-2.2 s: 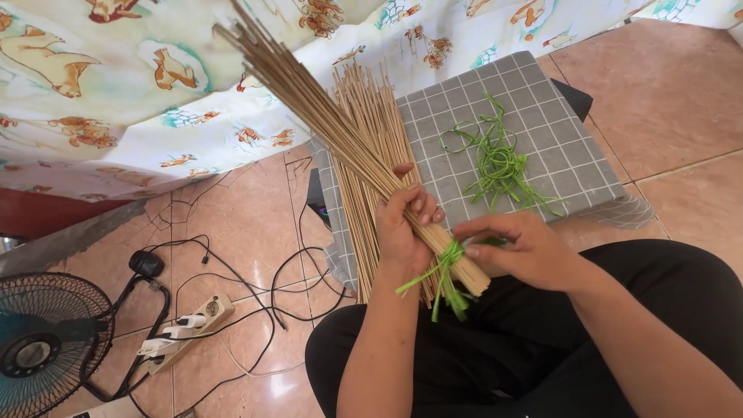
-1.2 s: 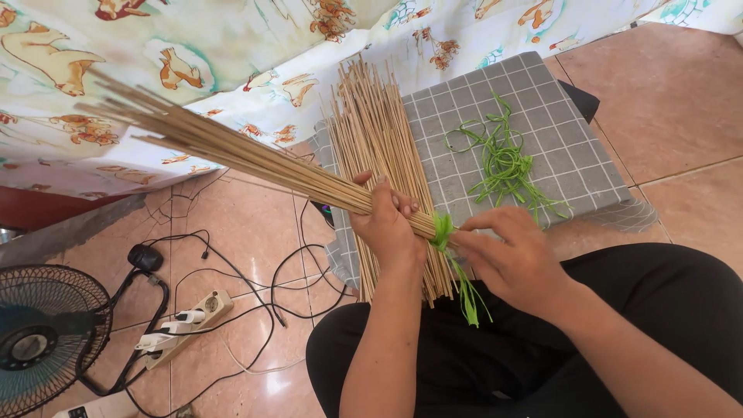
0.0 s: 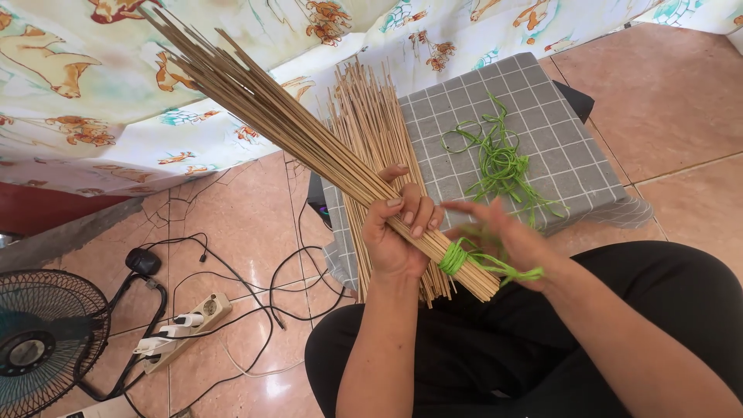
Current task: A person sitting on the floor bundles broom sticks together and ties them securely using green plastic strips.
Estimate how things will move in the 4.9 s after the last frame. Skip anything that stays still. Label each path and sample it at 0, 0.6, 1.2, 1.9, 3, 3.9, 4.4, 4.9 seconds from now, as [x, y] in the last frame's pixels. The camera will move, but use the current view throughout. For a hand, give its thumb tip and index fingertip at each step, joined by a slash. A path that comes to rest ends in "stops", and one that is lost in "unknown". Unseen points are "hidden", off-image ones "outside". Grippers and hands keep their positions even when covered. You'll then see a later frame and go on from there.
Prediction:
bundle of broom sticks: [329, 160] [309, 169] [310, 163] [292, 191] [423, 168] [423, 174] [421, 174] [426, 179]
green plastic strip: [470, 259] [463, 243] [476, 239] [486, 245] [555, 165] stops
left hand: [400, 205]/[398, 166] [404, 187]/[392, 163] [420, 189]/[409, 175] [373, 189]/[358, 176] [473, 200]/[469, 198] [484, 199]/[459, 176] [447, 209]/[433, 181] [430, 195]/[396, 175]
right hand: [496, 189]/[445, 199] [474, 232]/[468, 201] [452, 251]/[446, 227] [462, 265]/[452, 249] [461, 281]/[478, 176] [451, 245]/[449, 184] [452, 232]/[450, 201] [448, 228]/[451, 201]

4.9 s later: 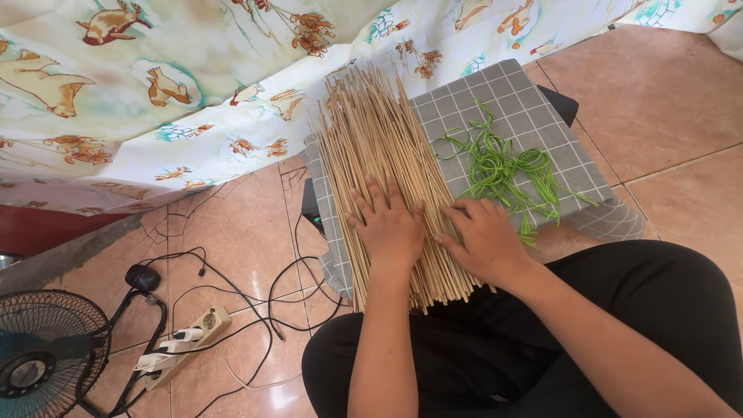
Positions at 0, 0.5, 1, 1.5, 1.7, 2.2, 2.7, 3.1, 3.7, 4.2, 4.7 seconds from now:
left hand: [421, 201]/[387, 183] [429, 198]/[386, 173] [397, 214]/[366, 191] [352, 214]/[336, 228] [363, 212]/[345, 229] [368, 221]/[349, 226] [371, 219]/[354, 218] [370, 217]/[341, 196] [372, 206]/[335, 189] [358, 213]/[327, 192] [368, 199]/[328, 192]
right hand: [439, 234]/[442, 207] [471, 197]/[474, 175] [493, 181]/[483, 153] [502, 183]/[502, 158] [501, 185]/[500, 161] [484, 190]/[488, 165] [480, 193]/[481, 170] stops

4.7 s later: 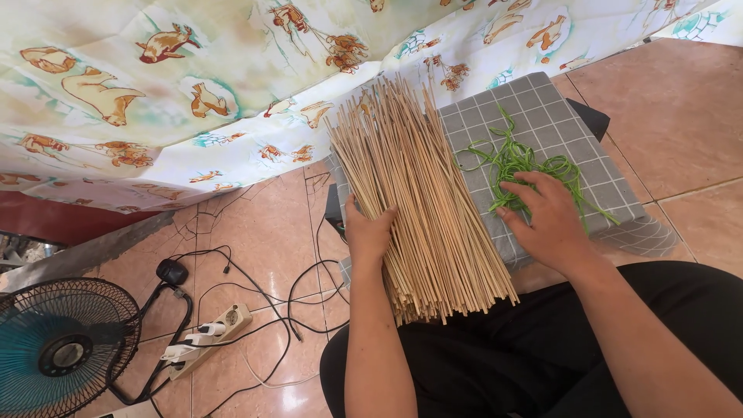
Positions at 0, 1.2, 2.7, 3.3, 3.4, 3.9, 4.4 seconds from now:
bundle of broom sticks: [369, 200] [374, 208] [370, 157] [377, 150] [344, 153] [300, 148] [306, 141]
left hand: [390, 206]/[351, 197] [386, 199]/[395, 188] [447, 207]/[435, 201] [450, 215]/[451, 204] [419, 203]/[418, 193] [365, 185]/[364, 182] [362, 190]/[361, 181]
right hand: [499, 208]/[501, 184] [499, 210]/[500, 187] [450, 305]/[433, 260] [440, 307]/[440, 285] [440, 295]/[432, 236] [466, 244]/[461, 225] [416, 279]/[423, 259]

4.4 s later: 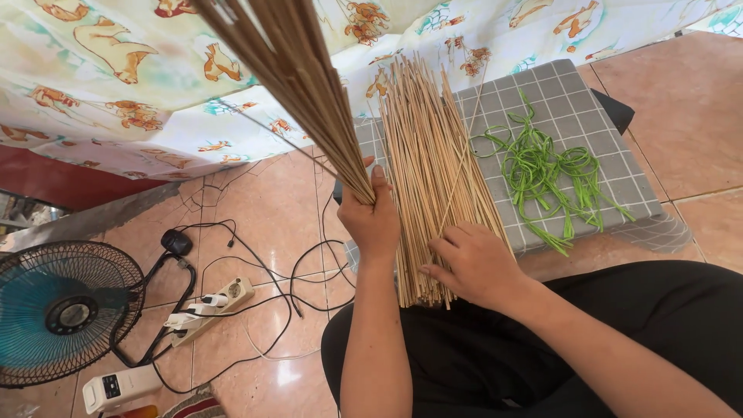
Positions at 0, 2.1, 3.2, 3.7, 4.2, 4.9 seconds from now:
bundle of broom sticks: [323, 116] [512, 140] [389, 121] [346, 114] [328, 118] [305, 129]
few loose broom sticks: hidden hidden hidden hidden [492, 202] [490, 174]
left hand: [376, 170]/[376, 162] [453, 221]/[449, 220] [420, 196]/[419, 188] [386, 165]/[388, 166] [378, 166]/[380, 155] [386, 164]/[388, 151]
right hand: [424, 264]/[432, 245] outside [500, 207]/[502, 192] [484, 231]/[485, 198] [493, 228]/[493, 194] [509, 221]/[505, 186]

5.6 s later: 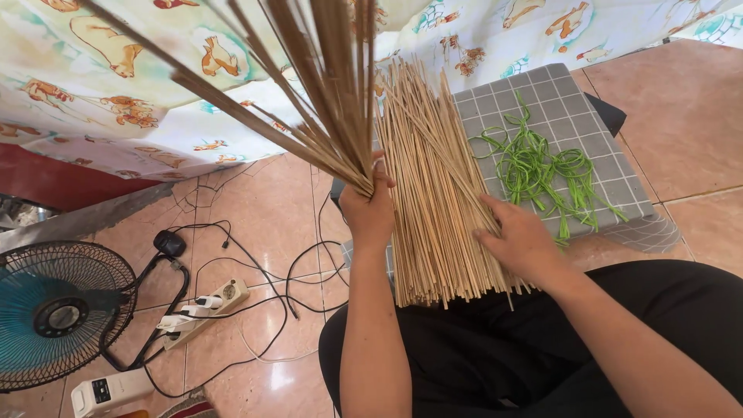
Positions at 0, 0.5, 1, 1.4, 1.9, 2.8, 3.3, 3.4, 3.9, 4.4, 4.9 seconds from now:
bundle of broom sticks: [334, 128] [319, 118] [315, 129] [378, 144] [323, 159] [343, 161] [300, 176] [299, 176] [324, 141] [333, 117] [368, 105]
few loose broom sticks: [459, 180] [481, 187] [507, 181] [424, 145] hidden hidden hidden hidden hidden hidden hidden
left hand: [377, 166]/[383, 154] [368, 162]/[371, 147] [388, 170]/[402, 161] [449, 184]/[454, 158] [420, 180]/[413, 168] [455, 185]/[451, 179] [409, 181]/[405, 178] [407, 181]/[403, 175] [426, 176]/[420, 165] [372, 171]/[365, 163] [401, 179]/[407, 171]
right hand: [478, 232]/[483, 196] [498, 240]/[496, 196] [549, 240]/[528, 193] [478, 231]/[464, 198] [547, 205]/[481, 203] [510, 216]/[480, 201] [485, 234]/[483, 235] [486, 234]/[481, 233] [466, 236]/[448, 230] [502, 204]/[498, 188] [503, 206]/[506, 180]

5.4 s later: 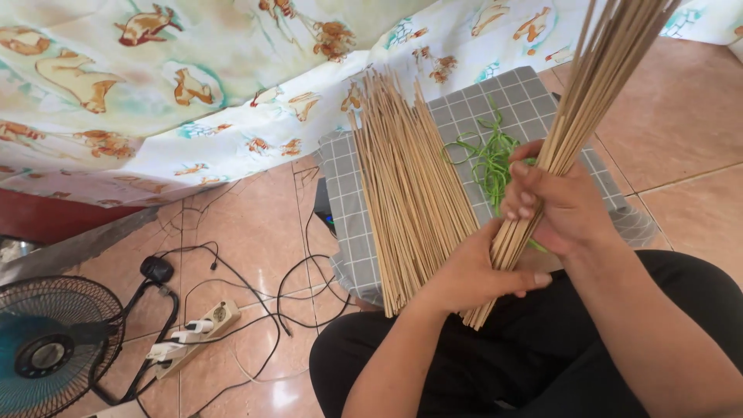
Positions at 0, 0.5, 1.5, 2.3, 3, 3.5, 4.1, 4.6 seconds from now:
bundle of broom sticks: [563, 145] [400, 130] [398, 117] [310, 129] [318, 136] [352, 142] [344, 148] [312, 246]
green plastic strip: hidden hidden [433, 177] [417, 171] [454, 185] [438, 190] [450, 239] [462, 209]
left hand: [544, 280]/[531, 241] [447, 216]/[448, 210] [437, 181]/[438, 182] [387, 186]/[392, 189] [399, 181]/[413, 183] [449, 198]/[457, 216] [445, 213]/[331, 196] [432, 262]/[432, 257]
right hand: [517, 166]/[514, 155] [545, 167]/[546, 149] [446, 174]/[435, 171] [546, 157]/[528, 94] [490, 217]/[485, 194] [449, 274]/[441, 269] [455, 239]/[478, 243] [462, 267]/[476, 254]

